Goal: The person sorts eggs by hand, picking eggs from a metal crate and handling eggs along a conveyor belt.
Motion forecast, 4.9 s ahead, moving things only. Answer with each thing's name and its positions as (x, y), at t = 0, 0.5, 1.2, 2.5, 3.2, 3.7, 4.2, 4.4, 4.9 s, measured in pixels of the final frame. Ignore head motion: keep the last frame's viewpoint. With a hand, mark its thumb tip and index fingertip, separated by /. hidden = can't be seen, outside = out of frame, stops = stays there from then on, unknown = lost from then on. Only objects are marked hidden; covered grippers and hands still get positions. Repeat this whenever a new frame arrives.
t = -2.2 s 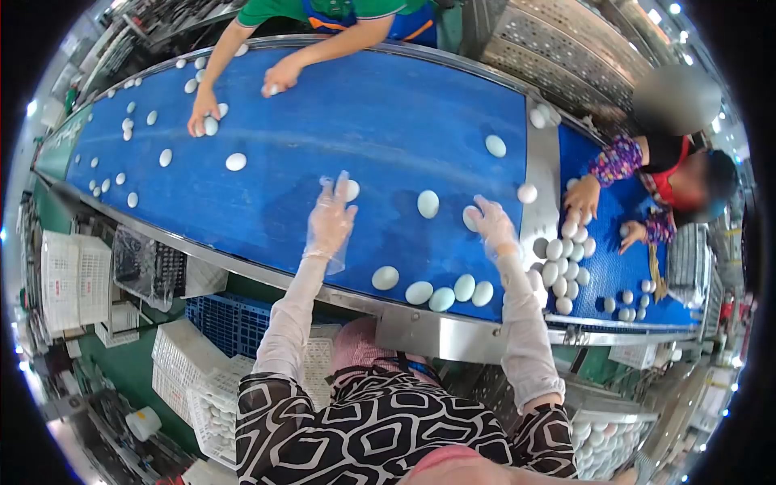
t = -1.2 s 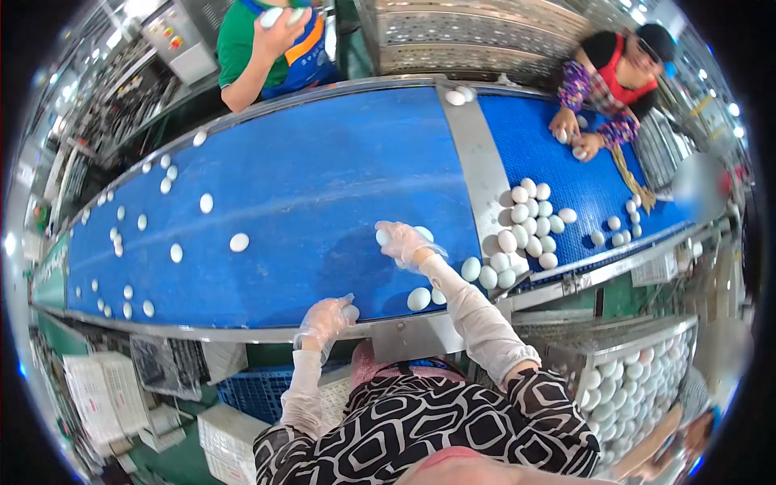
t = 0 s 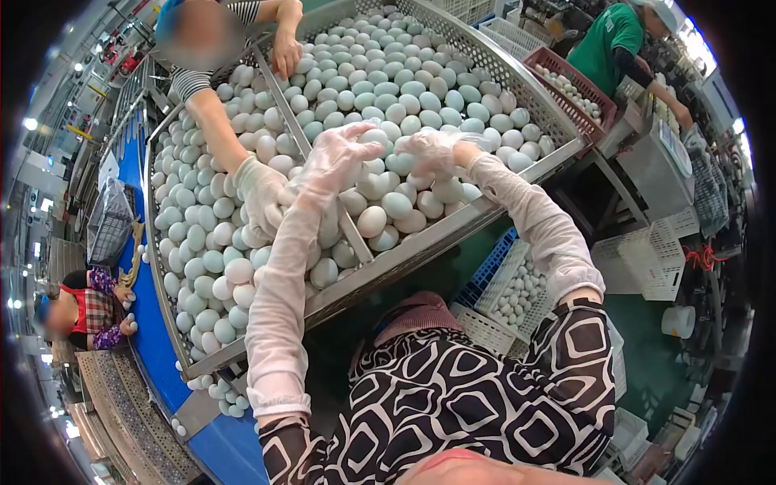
pale blue egg: (407, 149) (433, 167) hidden hidden hidden hidden hidden hidden hidden
left hand: (378, 149)/(375, 130) (390, 178)/(391, 162) (274, 270)/(261, 244) (273, 278)/(259, 254) (235, 283)/(228, 264) (249, 330)/(239, 316) (228, 354)/(211, 348) (236, 421)/(221, 421) (282, 466)/(267, 483)
right hand: (420, 172)/(401, 155) (444, 178)/(433, 162) (298, 216)/(273, 192) (314, 268)/(292, 244) (294, 294)/(267, 288) (322, 289)/(301, 285) (282, 375)/(256, 376) (276, 408)/(259, 410) (241, 419)/(230, 426)

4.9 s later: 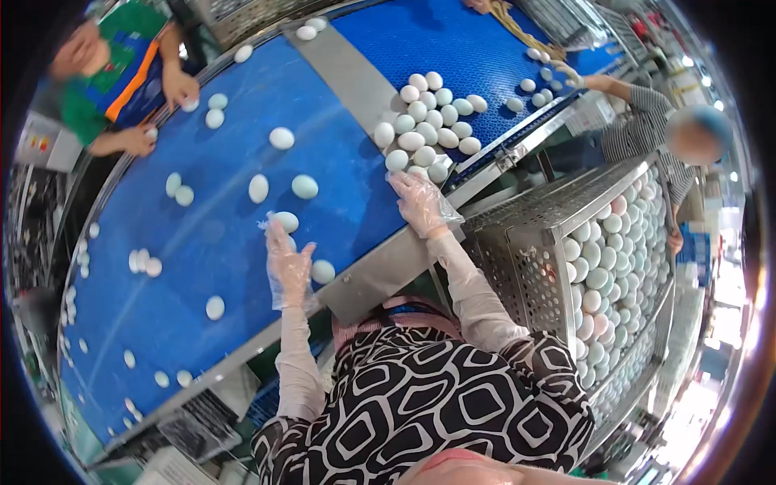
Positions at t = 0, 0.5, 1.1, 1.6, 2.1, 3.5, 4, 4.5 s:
pale green egg: hidden hidden hidden (272, 274) (272, 274) (474, 335) (612, 415) hidden
pale white egg: hidden hidden hidden (295, 238) (295, 238) (456, 336) hidden hidden
pale green egg: hidden hidden hidden (231, 398) (231, 398) (283, 324) (632, 422) hidden
left hand: (313, 247)/(276, 216) (406, 134)/(401, 92) (308, 156)/(289, 138) (274, 360)/(261, 360) (316, 387)/(302, 387) (264, 295)/(263, 273) (614, 415)/(626, 405) (599, 394)/(599, 390)
right hand: (400, 201)/(388, 178) (434, 135)/(441, 112) (370, 163)/(363, 139) (333, 214)/(317, 198) (331, 212)/(317, 193) (432, 323)/(433, 270) (606, 411)/(612, 404) (600, 410)/(608, 402)

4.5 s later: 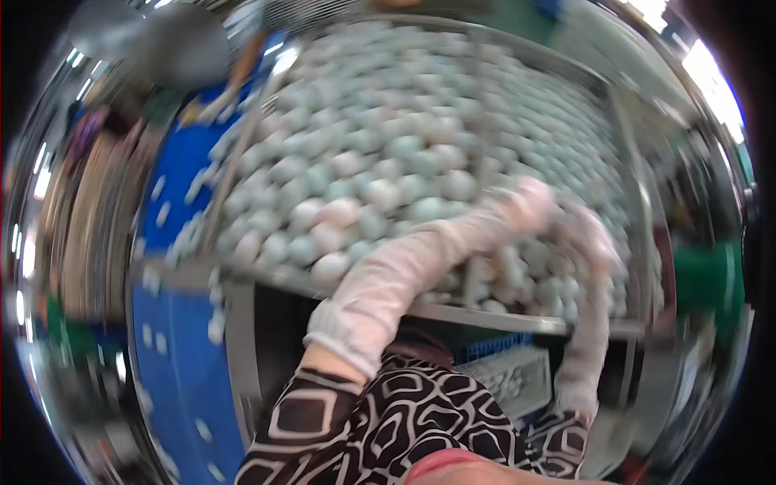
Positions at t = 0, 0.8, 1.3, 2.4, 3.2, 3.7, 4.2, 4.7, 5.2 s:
pale blue egg: hidden (192, 409) (207, 447) (540, 203) hidden hidden hidden hidden hidden
pale egg: hidden (203, 316) hidden (552, 265) hidden hidden hidden hidden hidden
pale blue egg: hidden hidden hidden hidden hidden (208, 448) (212, 431) (165, 347) (545, 194)
pale blue egg: hidden hidden hidden hidden hidden (230, 416) (234, 400) (223, 380) (568, 235)
left hand: (542, 216)/(538, 212) (197, 405)/(180, 407) (210, 446)/(199, 446) (534, 223)/(551, 196) (185, 247)/(161, 223) (215, 412)/(202, 412) (219, 434)/(203, 431) (176, 349)/(165, 336) (537, 205)/(552, 177)
right hand: (564, 228)/(566, 205) (212, 323)/(194, 316) (198, 349)/(182, 343) (542, 289)/(543, 265) (259, 354)/(252, 336) (219, 305)/(206, 299) (226, 402)/(224, 404) (221, 384)/(211, 376) (562, 242)/(565, 226)

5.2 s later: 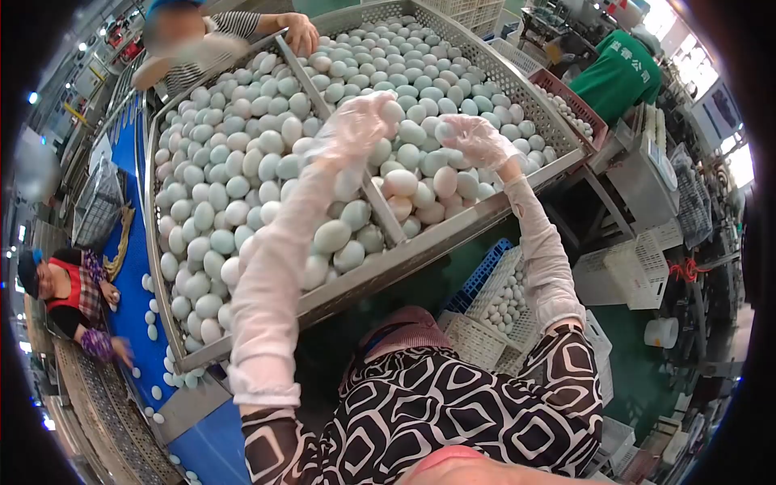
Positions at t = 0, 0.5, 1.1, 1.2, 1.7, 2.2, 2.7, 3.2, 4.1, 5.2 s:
pale blue egg: hidden hidden hidden hidden hidden hidden outside outside outside (205, 442)
white egg: hidden hidden hidden hidden hidden hidden hidden hidden outside (197, 440)
left hand: (393, 126)/(391, 97) (402, 111)/(396, 104) (203, 391)/(177, 396) (201, 379)/(175, 384) (165, 323)/(151, 323) (190, 349)/(183, 344) outside outside outside (204, 439)/(187, 432)
right hand: (445, 140)/(440, 127) (440, 131)/(432, 106) (211, 374)/(184, 361) (206, 368)/(181, 354) (208, 363)/(181, 350) (209, 362)/(191, 352) (213, 458)/(202, 455) outside outside (227, 444)/(207, 426)

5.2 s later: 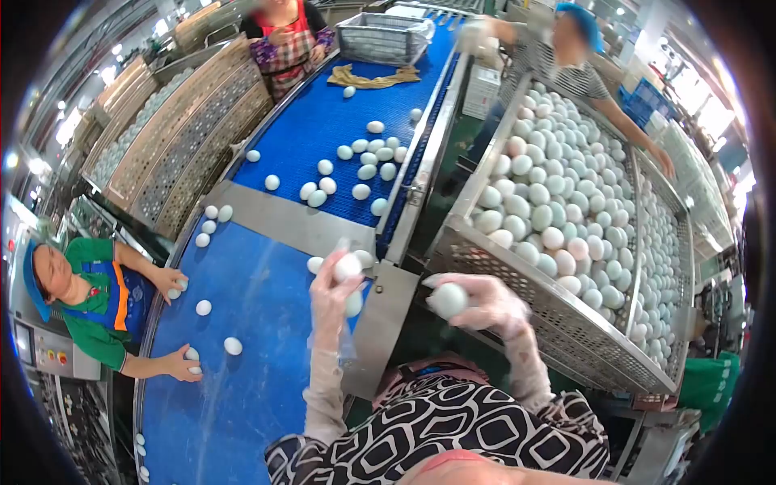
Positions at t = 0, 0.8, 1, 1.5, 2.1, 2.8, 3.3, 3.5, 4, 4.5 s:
left hand: (362, 278)/(346, 251) (675, 311)/(676, 301) (667, 310)/(666, 304) (662, 288)/(665, 274) (659, 292)/(660, 292) (663, 269)/(668, 255) (647, 264)/(651, 256) (647, 265)/(652, 256) (648, 265)/(652, 255) (645, 258)/(648, 247)
right hand: (456, 323)/(434, 286) (659, 323)/(660, 311) (661, 320)/(663, 310) (657, 332)/(660, 316) (651, 347)/(654, 327) (665, 319)/(670, 309) (650, 237)/(650, 232) (648, 233)/(648, 230) (646, 227)/(649, 215) (646, 227)/(640, 211)

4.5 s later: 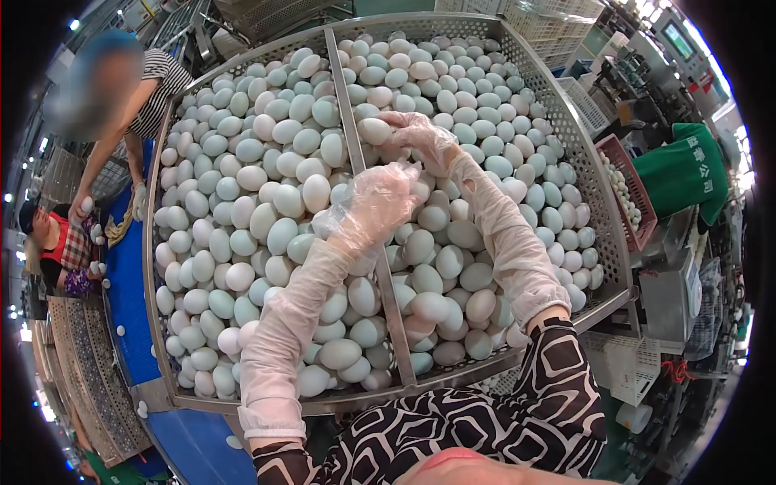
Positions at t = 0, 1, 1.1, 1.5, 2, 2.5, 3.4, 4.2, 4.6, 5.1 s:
cream white egg: (373, 131) (388, 108) (381, 105) (357, 95) (333, 82) (279, 281) (272, 472) hidden hidden hidden
left hand: (415, 199)/(414, 170) (379, 114)/(383, 109) (374, 102)/(390, 102) (342, 77)/(352, 87) (331, 72)/(332, 72) (278, 81)/(298, 80) (270, 483)/(264, 472) outside outside (183, 367)/(178, 329)
right hand: (387, 144)/(369, 122) (390, 120)/(378, 98) (383, 107)/(375, 104) (435, 96)/(429, 93) (450, 169)/(438, 147) (435, 176)/(426, 150) (140, 399)/(133, 393) (161, 422)/(160, 409) (130, 387)/(120, 375) (522, 195)/(519, 175)

